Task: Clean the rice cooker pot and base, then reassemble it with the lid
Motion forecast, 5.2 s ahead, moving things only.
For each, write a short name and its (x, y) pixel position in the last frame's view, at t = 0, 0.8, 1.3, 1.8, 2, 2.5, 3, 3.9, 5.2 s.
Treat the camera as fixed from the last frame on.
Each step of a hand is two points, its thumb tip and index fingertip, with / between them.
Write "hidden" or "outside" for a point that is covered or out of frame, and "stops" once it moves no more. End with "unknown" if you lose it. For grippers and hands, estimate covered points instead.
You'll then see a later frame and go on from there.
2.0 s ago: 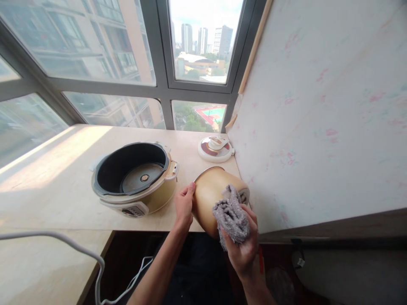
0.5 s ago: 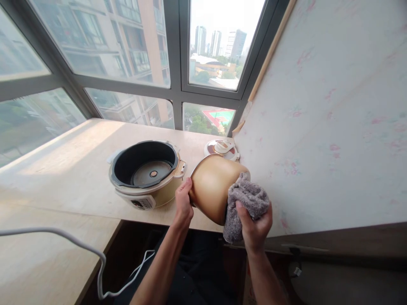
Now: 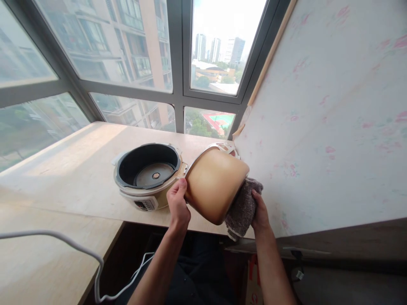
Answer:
gold inner pot with black lining: (215, 184) (193, 147) (109, 145) (122, 155) (124, 152) (128, 153) (135, 158) (145, 167) (147, 168)
gray cleaning cloth: (244, 208) (240, 207) (228, 205) stops
left hand: (185, 178)/(185, 194) (145, 136)/(156, 156) (97, 149)/(112, 151) (102, 175)/(104, 175) (98, 159)/(101, 146) (92, 145)/(92, 137) (104, 149)/(101, 141) (129, 160)/(125, 153) (131, 165)/(128, 158)
right hand: (252, 189)/(241, 190) (234, 195)/(240, 188) (221, 162)/(223, 157) (176, 128)/(171, 133) (172, 139)/(169, 128) (167, 150)/(167, 132) (170, 156)/(170, 142) (175, 167)/(172, 162) (175, 167)/(180, 155)

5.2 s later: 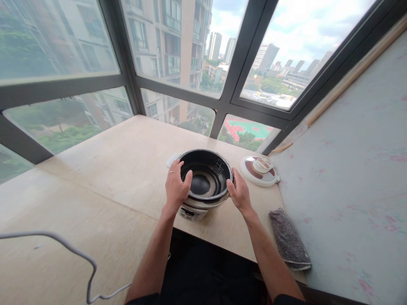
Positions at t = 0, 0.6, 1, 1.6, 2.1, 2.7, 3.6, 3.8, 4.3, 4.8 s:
gray cleaning cloth: (289, 240) (289, 240) (289, 240) (288, 234) (270, 228) (206, 222) (230, 205) (200, 233) (187, 225) (154, 216)
left hand: (190, 171)/(185, 162) (182, 171)/(182, 164) (175, 174)/(175, 164) (177, 165)/(167, 153) (180, 172)/(176, 161) (180, 177)/(182, 163) (180, 177)/(181, 164) (179, 173)/(179, 162) (181, 241)/(174, 214) (164, 210)/(145, 202)
right hand: (228, 180)/(231, 167) (235, 179)/(230, 172) (238, 180)/(234, 173) (285, 225)/(290, 221) (266, 229)/(272, 219) (202, 231)/(205, 215) (227, 203)/(232, 198) (197, 233)/(210, 218) (184, 244)/(192, 211) (221, 222)/(216, 209)

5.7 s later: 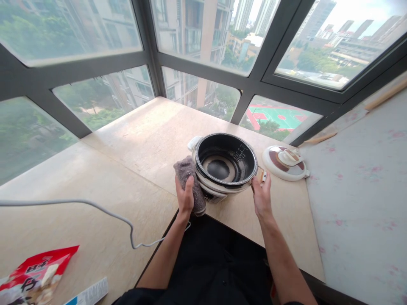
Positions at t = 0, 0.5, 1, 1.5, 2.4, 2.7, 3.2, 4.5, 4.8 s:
gray cleaning cloth: (189, 183) (186, 169) (187, 179) (185, 164) (193, 137) (182, 152) (191, 204) (273, 170) (267, 177)
left hand: (189, 176)/(184, 169) (185, 159)/(189, 160) (187, 171)/(183, 168) (186, 156)/(186, 155) (199, 132)/(197, 130) (184, 143)/(184, 143) (193, 194)/(186, 189) (202, 181)/(182, 174) (202, 179)/(188, 173)
right hand: (255, 176)/(265, 168) (255, 177)/(266, 171) (255, 177)/(266, 170) (255, 176)/(265, 170) (255, 176)/(264, 170) (255, 176)/(264, 169) (255, 177)/(264, 171) (281, 163)/(274, 161) (272, 167)/(258, 165)

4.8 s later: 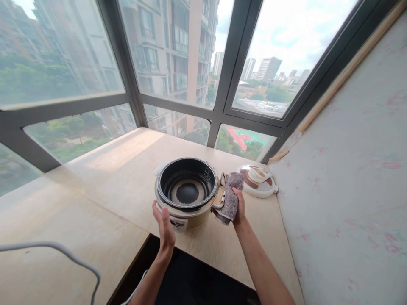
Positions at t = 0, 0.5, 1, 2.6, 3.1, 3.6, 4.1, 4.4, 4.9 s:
gold inner pot with black lining: (188, 184) (193, 182) (194, 183) (193, 182) (195, 186) (195, 190) stops
gray cleaning cloth: (229, 197) (225, 221) (206, 231) (227, 205) (231, 223) (197, 245) (175, 247) (184, 253) (214, 249)
rice cooker base: (188, 211) (191, 210) (189, 209) (194, 210) (194, 216) (187, 219) stops
left hand: (163, 206)/(154, 201) (159, 183)/(168, 178) (154, 172)/(165, 175) (182, 211)/(161, 191) (164, 201)/(165, 178) (161, 198)/(167, 178) stops
right hand: (231, 187)/(221, 186) (230, 213)/(222, 208) (194, 241)/(214, 223) (225, 197)/(229, 193) (227, 221)/(239, 216) (202, 261)/(196, 229) (178, 265)/(177, 237) (196, 268)/(184, 248) (227, 262)/(209, 250)

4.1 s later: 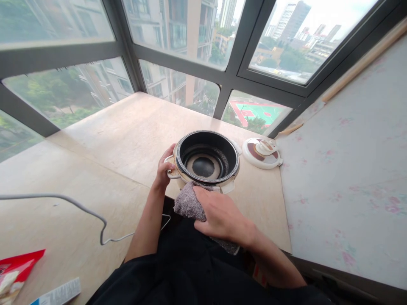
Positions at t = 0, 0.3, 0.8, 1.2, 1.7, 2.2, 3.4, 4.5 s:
gray cleaning cloth: (192, 204) (201, 208) (227, 207) (249, 206) (221, 205) (207, 203) (219, 207) (204, 210)
left hand: (174, 162)/(177, 146) (173, 162)/(176, 146) (174, 163)/(176, 146) (173, 162)/(176, 145) (174, 161)/(176, 146) (174, 163)/(176, 146) (172, 163)/(172, 155) (170, 163)/(172, 157)
right hand: (196, 217)/(193, 197) (212, 220)/(200, 205) (239, 216)/(223, 207) (261, 212)/(240, 196) (231, 219)/(219, 199) (214, 211)/(215, 202) (228, 219)/(215, 199) (217, 221)/(202, 204)

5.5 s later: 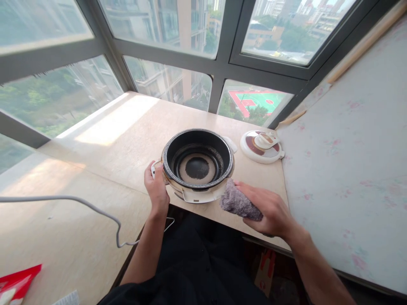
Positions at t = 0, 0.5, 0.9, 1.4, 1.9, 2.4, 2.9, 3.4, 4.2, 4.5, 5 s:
gray cleaning cloth: (238, 202) (220, 205) (248, 206) (254, 198) (230, 197) (210, 196) (226, 176) (230, 179) (230, 184) (229, 186) (223, 192)
left hand: (160, 164)/(156, 161) (160, 164)/(154, 161) (161, 165)/(155, 161) (161, 163)/(154, 158) (157, 154)/(152, 148) (155, 150)/(152, 143) stops
right hand: (245, 211)/(232, 185) (232, 212)/(221, 196) (255, 212)/(251, 206) (253, 198)/(246, 174) unknown

